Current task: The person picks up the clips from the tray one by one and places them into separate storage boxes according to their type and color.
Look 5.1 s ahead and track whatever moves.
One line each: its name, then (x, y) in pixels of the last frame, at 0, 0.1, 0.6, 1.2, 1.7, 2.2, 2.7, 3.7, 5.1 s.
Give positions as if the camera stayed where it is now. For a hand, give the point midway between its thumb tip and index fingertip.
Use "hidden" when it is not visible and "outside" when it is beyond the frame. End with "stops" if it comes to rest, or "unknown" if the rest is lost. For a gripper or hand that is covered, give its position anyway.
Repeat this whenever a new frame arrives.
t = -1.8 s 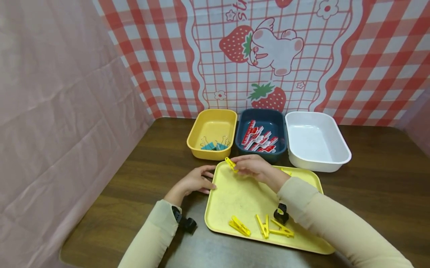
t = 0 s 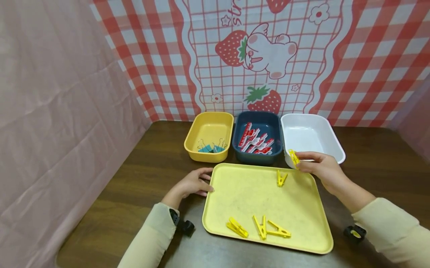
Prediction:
yellow clothespin: (294, 158) (297, 157) (306, 157) stops
yellow clothespin: (281, 179) (281, 179) (281, 179) (281, 179) (282, 179) (284, 178) (285, 166) (313, 155) (313, 158)
right hand: (299, 158) (301, 157) (316, 151) (289, 170) (281, 181) (283, 180) (287, 167) (320, 153) (325, 146)

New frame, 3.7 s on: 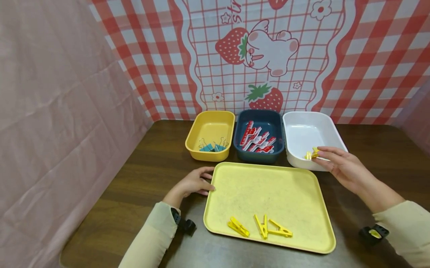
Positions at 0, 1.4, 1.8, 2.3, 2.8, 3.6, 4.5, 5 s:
right hand: (322, 152) (327, 144) (322, 151) (311, 163) (301, 173) (280, 204) (278, 232) (278, 225)

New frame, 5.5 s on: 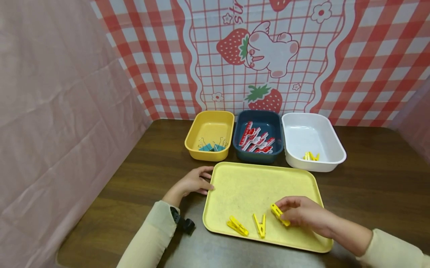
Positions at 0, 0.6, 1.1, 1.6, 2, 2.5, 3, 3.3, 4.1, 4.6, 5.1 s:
yellow clothespin: (280, 214) (287, 194) (295, 172) (304, 158) (308, 152) (307, 147) (296, 155) stops
right hand: (279, 212) (287, 190) (297, 169) (306, 156) (307, 149) (308, 145) (308, 140) (305, 142) (283, 163) (272, 184) (260, 216)

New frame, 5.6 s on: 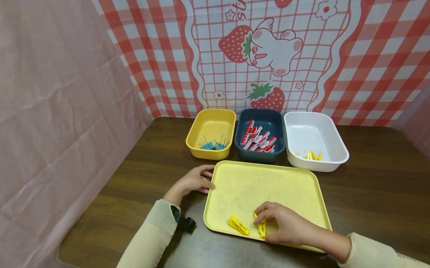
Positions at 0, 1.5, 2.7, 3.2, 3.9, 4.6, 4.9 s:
yellow clothespin: (261, 226) (276, 185) (301, 150) (297, 146) (302, 147) stops
right hand: (261, 232) (276, 185) (301, 148) (300, 143) (263, 168) (242, 208) (240, 220)

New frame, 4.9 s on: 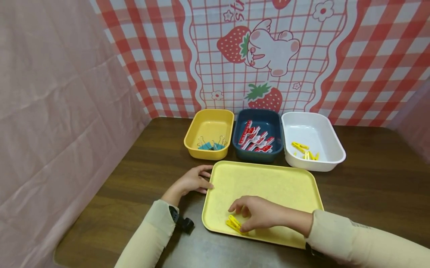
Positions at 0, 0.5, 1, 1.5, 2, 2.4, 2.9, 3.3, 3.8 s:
yellow clothespin: (235, 225) (234, 229) (238, 220) (253, 193) (274, 171) (290, 155) (309, 144) (303, 151) (303, 151)
right hand: (239, 220) (241, 231) (247, 220) (257, 193) (276, 171) (292, 155) (310, 143) (315, 134) (317, 137)

